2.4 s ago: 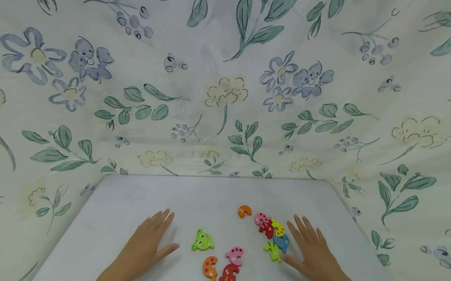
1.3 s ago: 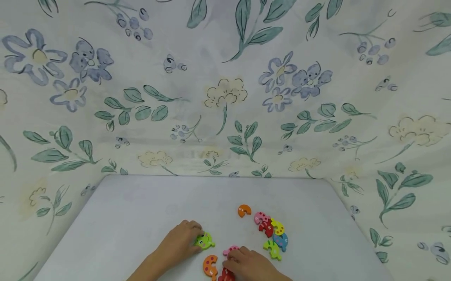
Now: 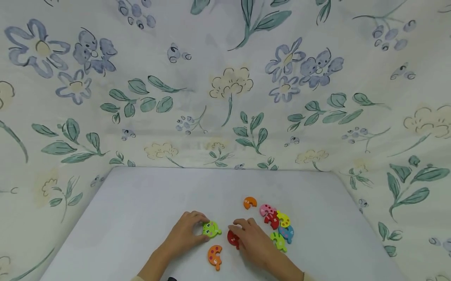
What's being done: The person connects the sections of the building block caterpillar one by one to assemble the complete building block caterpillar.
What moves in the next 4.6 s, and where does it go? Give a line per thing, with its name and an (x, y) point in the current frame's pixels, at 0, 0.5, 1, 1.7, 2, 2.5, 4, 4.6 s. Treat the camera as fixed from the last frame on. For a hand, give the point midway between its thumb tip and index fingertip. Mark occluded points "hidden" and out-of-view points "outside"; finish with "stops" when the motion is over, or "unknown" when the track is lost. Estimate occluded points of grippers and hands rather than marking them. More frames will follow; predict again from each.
red caterpillar body block: (234, 238) (230, 234) (227, 229) (223, 231) stops
right hand: (227, 239) (223, 238) (219, 232) (215, 234) (215, 233) (215, 233) (244, 239) (253, 231)

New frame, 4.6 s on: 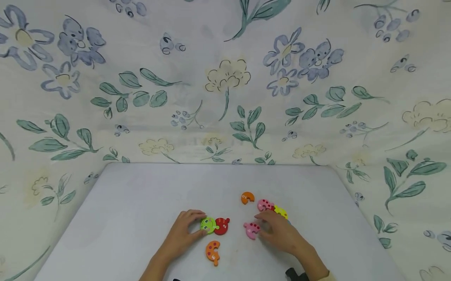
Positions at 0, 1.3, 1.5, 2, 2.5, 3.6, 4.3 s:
right hand: (251, 227) (275, 223) (275, 224) (268, 236) (266, 233) (263, 217) (206, 255)

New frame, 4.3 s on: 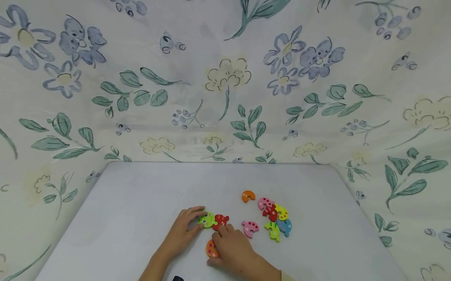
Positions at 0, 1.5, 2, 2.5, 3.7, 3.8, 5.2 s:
red caterpillar body block: (221, 222) (215, 226) (215, 229) (213, 228) (213, 228) (213, 228) (209, 235)
orange spotted caterpillar body block: (212, 249) (230, 230) (225, 229) (225, 227) (225, 227) (225, 227) (218, 240)
pink spotted caterpillar body block: (250, 228) hidden hidden hidden (246, 229) (245, 229) (226, 228)
right hand: (206, 254) (220, 233) (215, 231) (227, 229) (239, 234) (238, 233) (219, 229)

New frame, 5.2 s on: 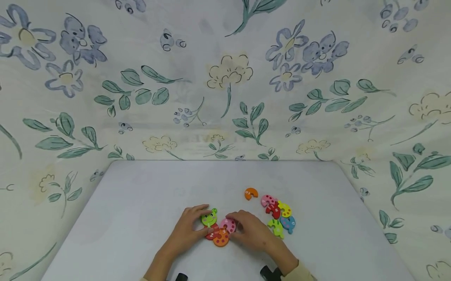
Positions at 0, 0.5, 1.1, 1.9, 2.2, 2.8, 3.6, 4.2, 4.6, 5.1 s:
green caterpillar body block: (276, 228) (276, 228) (276, 228) (276, 228) (276, 228) (276, 228) (276, 228) (270, 234) (266, 234) (249, 221)
right hand: (222, 227) (221, 227) (221, 227) (251, 215) (268, 210) (274, 215) (277, 213) (266, 235) (257, 237) (241, 224)

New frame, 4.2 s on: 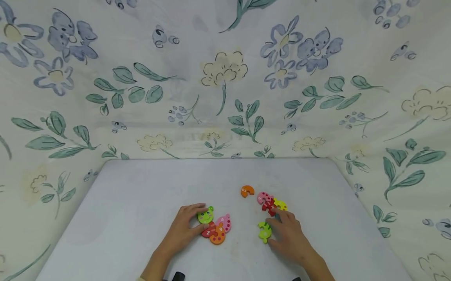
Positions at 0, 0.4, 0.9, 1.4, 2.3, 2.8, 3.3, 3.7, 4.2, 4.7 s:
green caterpillar body block: (266, 231) (262, 232) (245, 218) (231, 213) (230, 218) stops
right hand: (262, 232) (253, 235) (237, 221) (222, 216) (221, 222) (221, 221) (225, 221) (236, 225) (256, 210) (274, 212)

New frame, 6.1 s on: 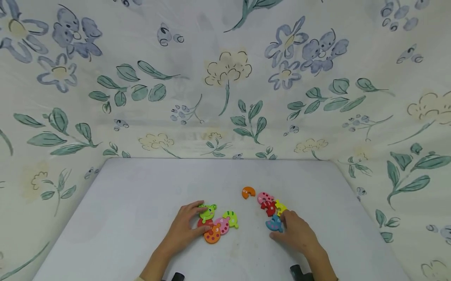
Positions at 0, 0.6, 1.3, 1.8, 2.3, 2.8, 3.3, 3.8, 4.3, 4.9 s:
blue caterpillar body block: (275, 224) (263, 225) (238, 227) stops
yellow spotted caterpillar body block: (280, 208) (280, 208) (280, 208) (280, 208) (280, 208) (279, 209) (277, 209) (262, 223) (247, 234) (244, 235)
right hand: (271, 230) (256, 226) (232, 231) (233, 231) (249, 220) (271, 211) (269, 211) (252, 224) (239, 236) (237, 238)

